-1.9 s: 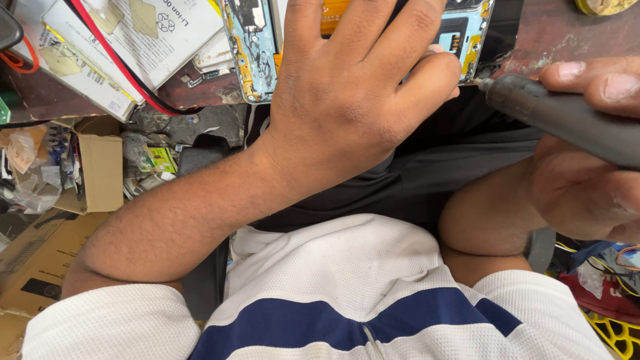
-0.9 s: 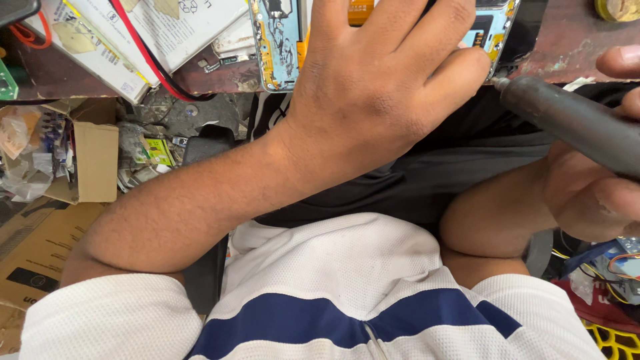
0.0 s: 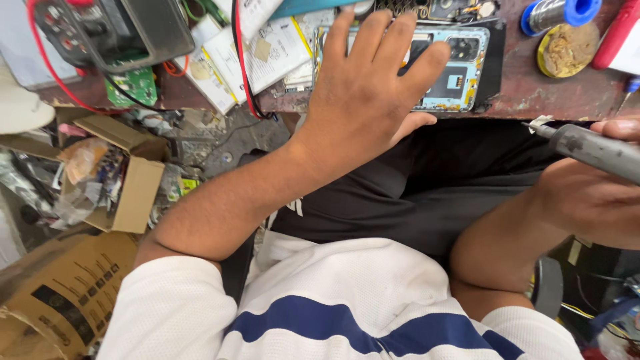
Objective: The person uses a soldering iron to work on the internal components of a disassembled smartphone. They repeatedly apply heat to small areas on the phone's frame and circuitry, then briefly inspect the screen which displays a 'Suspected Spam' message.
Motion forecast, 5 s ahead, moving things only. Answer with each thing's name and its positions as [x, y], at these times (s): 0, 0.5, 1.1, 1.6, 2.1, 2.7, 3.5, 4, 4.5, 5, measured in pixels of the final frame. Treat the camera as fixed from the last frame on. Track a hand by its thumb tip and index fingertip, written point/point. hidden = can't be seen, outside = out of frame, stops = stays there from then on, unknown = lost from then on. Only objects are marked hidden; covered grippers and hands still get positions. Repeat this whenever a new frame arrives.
opened light-blue smartphone: [402, 68] [434, 96] [368, 96] [371, 100] [360, 98] [379, 106] [380, 106] [434, 93] [415, 48] [415, 48]
grey pen-shaped soldering tool: [600, 152] [589, 165] [552, 182] [560, 220] [393, 259] [390, 233] [346, 359] [527, 309] [569, 122] [377, 39]
left hand: [423, 118]/[437, 49] [438, 168]/[443, 81] [289, 119]/[412, 86] [294, 129]/[408, 92] [290, 130]/[398, 93] [308, 154]/[395, 92] [386, 202]/[404, 90] [461, 147]/[487, 94] [458, 133]/[480, 68] [351, 200]/[347, 184]
right hand: [620, 131]/[638, 161] [590, 156]/[601, 160] [598, 160]/[577, 159] [553, 212]/[549, 193] [396, 275]/[405, 242] [389, 250]/[402, 219] [377, 358]/[365, 328] [527, 303]/[507, 275] [565, 140]/[581, 110] [343, 50]/[428, 9]

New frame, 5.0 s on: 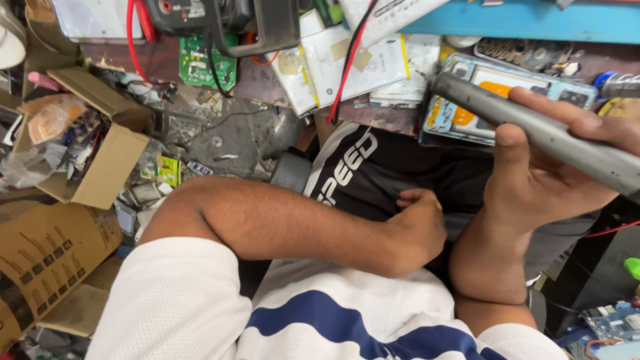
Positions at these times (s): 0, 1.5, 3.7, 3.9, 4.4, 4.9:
grey pen-shaped soldering tool: [545, 132] [612, 242] [628, 130] [619, 124] [586, 81] [575, 80]
left hand: [407, 237]/[404, 220] [543, 197]/[556, 193] [517, 181]/[498, 171] [521, 178]/[521, 150] [504, 161]/[522, 125] [503, 167]/[521, 127]
right hand: [505, 131]/[607, 123] outside outside outside [618, 135]/[599, 71] [623, 126]/[591, 78]

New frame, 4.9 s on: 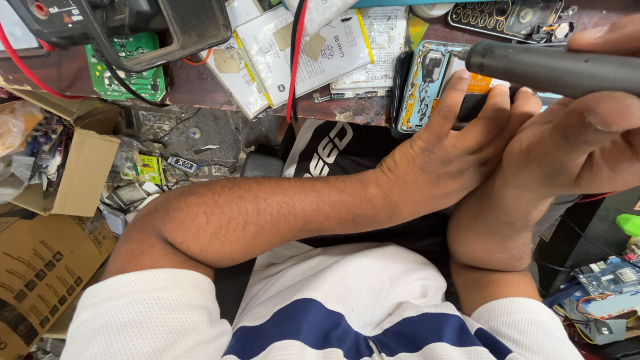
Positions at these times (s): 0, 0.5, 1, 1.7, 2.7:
grey pen-shaped soldering tool: [560, 70] [561, 57] [566, 51] [585, 115] outside
left hand: [487, 158]/[505, 114] [490, 155]/[501, 117] [488, 162]/[496, 126] [483, 205]/[484, 186] [526, 256]/[536, 258]
right hand: [614, 132]/[580, 63] [577, 106]/[571, 47] [570, 68]/[578, 38] [602, 142]/outside outside

